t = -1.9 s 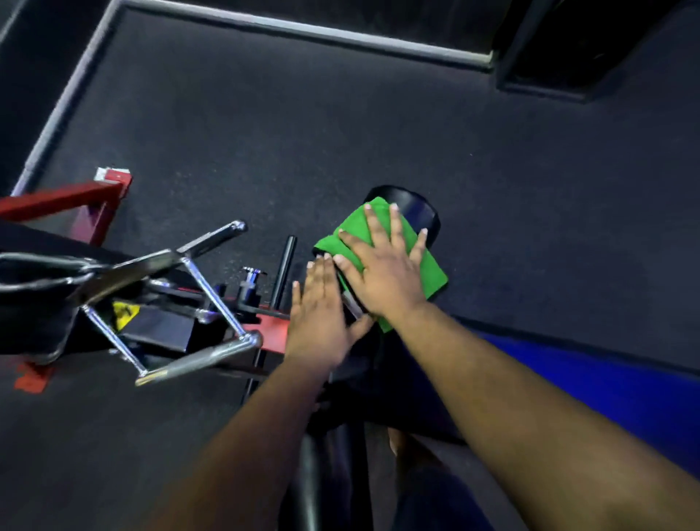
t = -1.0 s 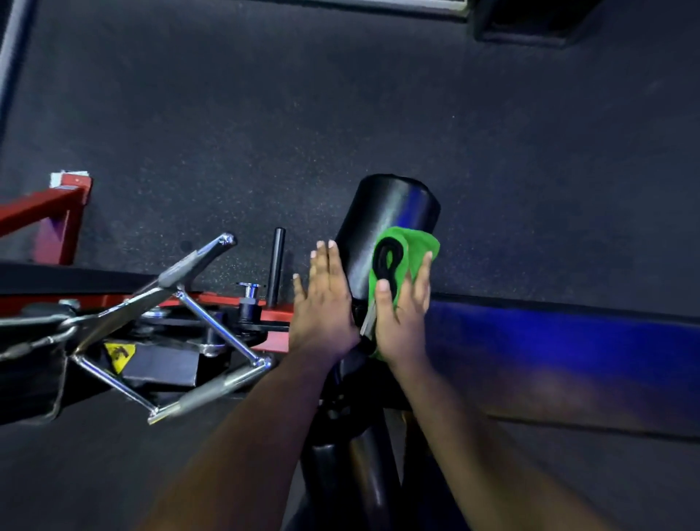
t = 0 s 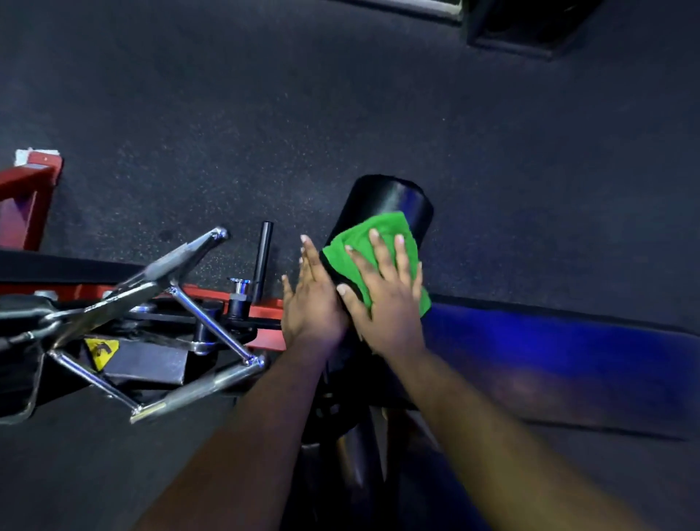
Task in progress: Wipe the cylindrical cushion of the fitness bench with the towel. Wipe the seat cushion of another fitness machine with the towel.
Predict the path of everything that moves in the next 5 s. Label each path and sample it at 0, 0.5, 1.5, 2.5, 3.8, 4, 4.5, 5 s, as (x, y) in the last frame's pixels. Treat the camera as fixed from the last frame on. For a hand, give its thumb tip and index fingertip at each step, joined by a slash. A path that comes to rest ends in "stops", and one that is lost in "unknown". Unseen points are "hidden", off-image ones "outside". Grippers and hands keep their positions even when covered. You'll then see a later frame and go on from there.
green towel with black trim: (377, 268) (389, 298) (404, 259) (456, 338) hidden hidden hidden hidden
left hand: (342, 285)/(296, 235) (345, 310)/(307, 234) (369, 317)/(303, 237) (437, 331)/(363, 287) unknown
right hand: (340, 289)/(349, 252) (392, 282)/(407, 275) (386, 249)/(406, 219) (440, 329)/(454, 277) unknown

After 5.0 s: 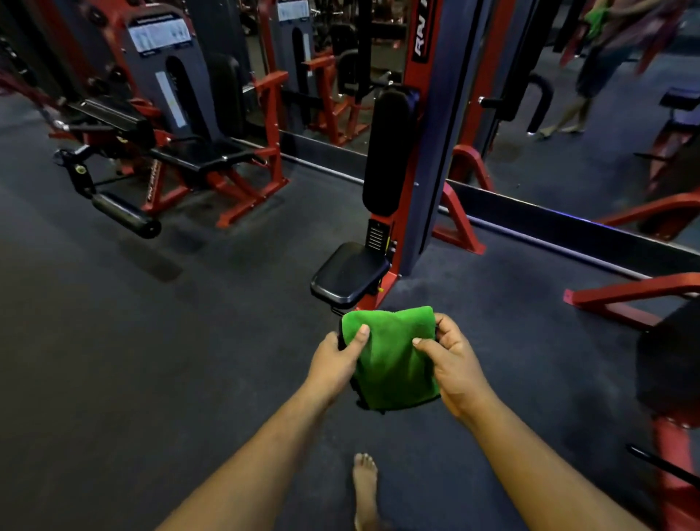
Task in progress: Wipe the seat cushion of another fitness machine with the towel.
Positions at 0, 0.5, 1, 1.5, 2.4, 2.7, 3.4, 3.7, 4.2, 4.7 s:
green towel with black trim: (392, 357) (332, 259) (319, 252) (353, 270) (369, 265) (354, 285) (379, 267) (373, 265) (360, 256) (349, 261)
left hand: (370, 325)/(363, 344) (312, 264)/(310, 253) (310, 242)/(308, 227) (346, 260)/(344, 261) (346, 268)/(352, 258) (346, 270)/(352, 258) (346, 269)/(348, 253) (344, 265)/(345, 252) (331, 262)/(329, 254) (322, 271)/(325, 250)
right hand: (414, 343)/(412, 326) (347, 263)/(355, 260) (340, 247)/(350, 245) (359, 261)/(378, 265) (362, 255)/(378, 253) (350, 276)/(367, 278) (375, 254)/(392, 254) (367, 260)/(382, 254) (349, 255)/(359, 246) (336, 260)/(344, 251)

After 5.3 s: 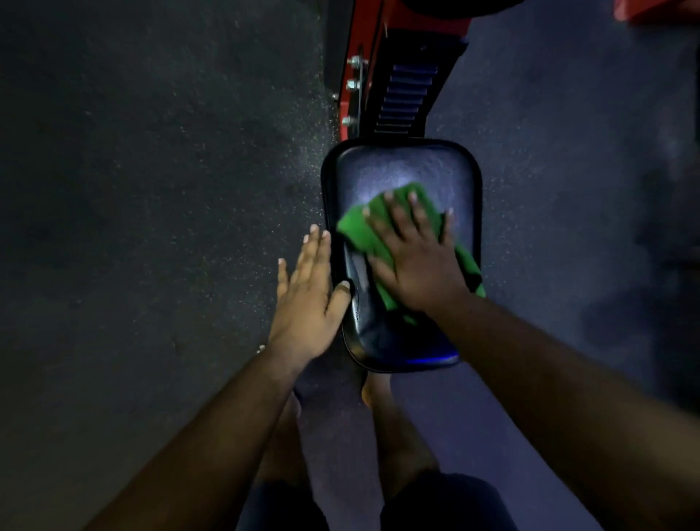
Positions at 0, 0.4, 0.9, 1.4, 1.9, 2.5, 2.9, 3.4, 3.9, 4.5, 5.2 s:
green towel with black trim: (407, 252) (407, 326) (400, 315) (466, 242) (467, 211) (465, 267) (443, 182) (418, 167) (407, 171) (438, 191) (439, 256)
left hand: (343, 283)/(323, 231) (331, 280)/(311, 234) (347, 295)/(328, 249) (407, 261)/(388, 214) (411, 259)/(391, 209) (415, 257)/(385, 207) (411, 255)/(378, 204) (408, 256)/(374, 204) (407, 256)/(372, 202) stops
right hand: (370, 255)/(370, 206) (369, 349)/(360, 302) (353, 339)/(348, 293) (451, 221)/(477, 188) (447, 188)/(470, 153) (432, 267)/(444, 225) (407, 178)/(408, 136) (376, 157)/(372, 121) (357, 174)/(355, 129) (398, 183)/(402, 139) (400, 255)/(397, 210)

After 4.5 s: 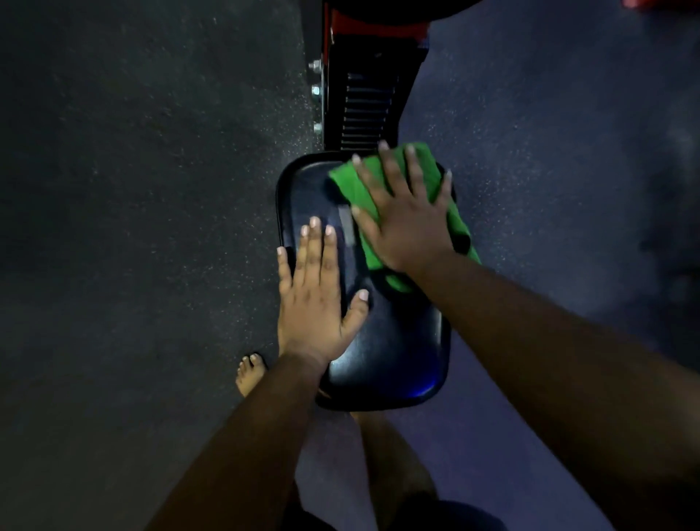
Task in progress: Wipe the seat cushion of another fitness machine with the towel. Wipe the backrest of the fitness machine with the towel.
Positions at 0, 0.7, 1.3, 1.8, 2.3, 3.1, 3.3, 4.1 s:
green towel with black trim: (402, 212) (402, 285) (351, 198) (391, 334) (414, 350) (443, 413) outside hidden
left hand: (362, 284)/(326, 229) (361, 283)/(322, 228) (309, 280)/(274, 236) (318, 325)/(296, 273) (342, 324)/(323, 269) (415, 421)/(370, 347) outside/(440, 474) unknown
right hand: (358, 204)/(362, 154) (359, 284)/(356, 234) (303, 183)/(316, 138) (358, 354)/(347, 306) (381, 377)/(367, 333) (428, 395)/(429, 339) outside/(450, 475) unknown

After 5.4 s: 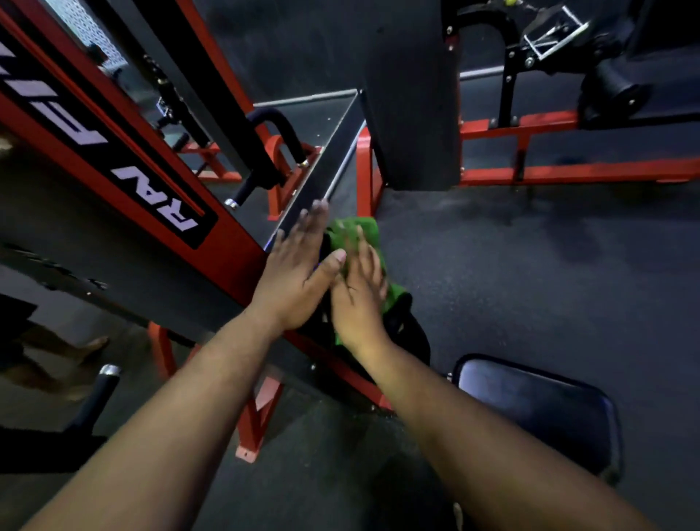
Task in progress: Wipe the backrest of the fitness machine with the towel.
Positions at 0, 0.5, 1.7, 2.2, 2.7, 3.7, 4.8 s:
green towel with black trim: (363, 272) (345, 271) (392, 306) (414, 328) (406, 346) (354, 330) (397, 299)
left hand: (337, 252)/(322, 203) (317, 255)/(315, 198) (356, 280)/(353, 236) (352, 277)/(352, 237) (352, 273)/(353, 238) (309, 246)/(322, 199) (361, 279)/(359, 233)
right hand: (333, 262)/(345, 226) (323, 254)/(339, 217) (383, 293)/(390, 270) (410, 313)/(412, 308) (404, 340)/(409, 330) (327, 341)/(363, 308) (388, 283)/(391, 276)

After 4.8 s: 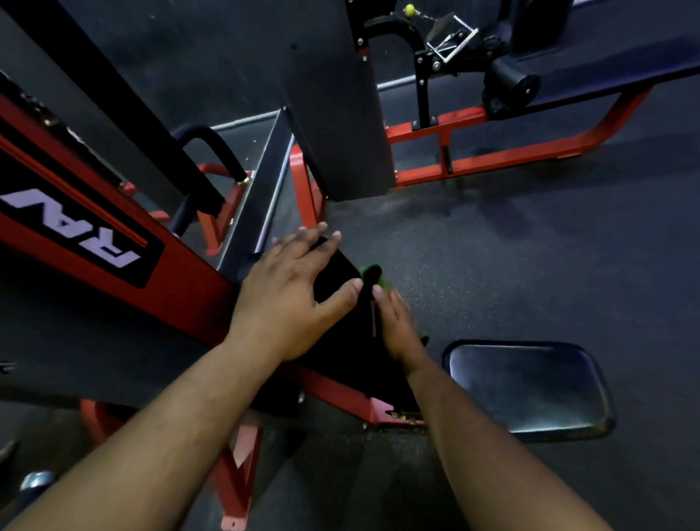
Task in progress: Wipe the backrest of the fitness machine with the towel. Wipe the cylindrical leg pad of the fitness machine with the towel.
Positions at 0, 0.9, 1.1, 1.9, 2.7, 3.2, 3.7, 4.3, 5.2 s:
green towel with black trim: (383, 301) (386, 342) (361, 328) (358, 343) (323, 245) (330, 338) (348, 480) outside hidden
left hand: (357, 280)/(337, 233) (351, 274)/(334, 226) (349, 274)/(331, 223) (340, 269)/(329, 220) (309, 236)/(257, 192) (290, 298)/(294, 284) (333, 510)/(313, 482) outside unknown
right hand: (371, 285)/(368, 279) (383, 338)/(388, 321) (341, 341)/(353, 294) (340, 342)/(363, 306) (289, 229)/(294, 207) (348, 305)/(351, 253) (322, 422)/(321, 394) outside unknown

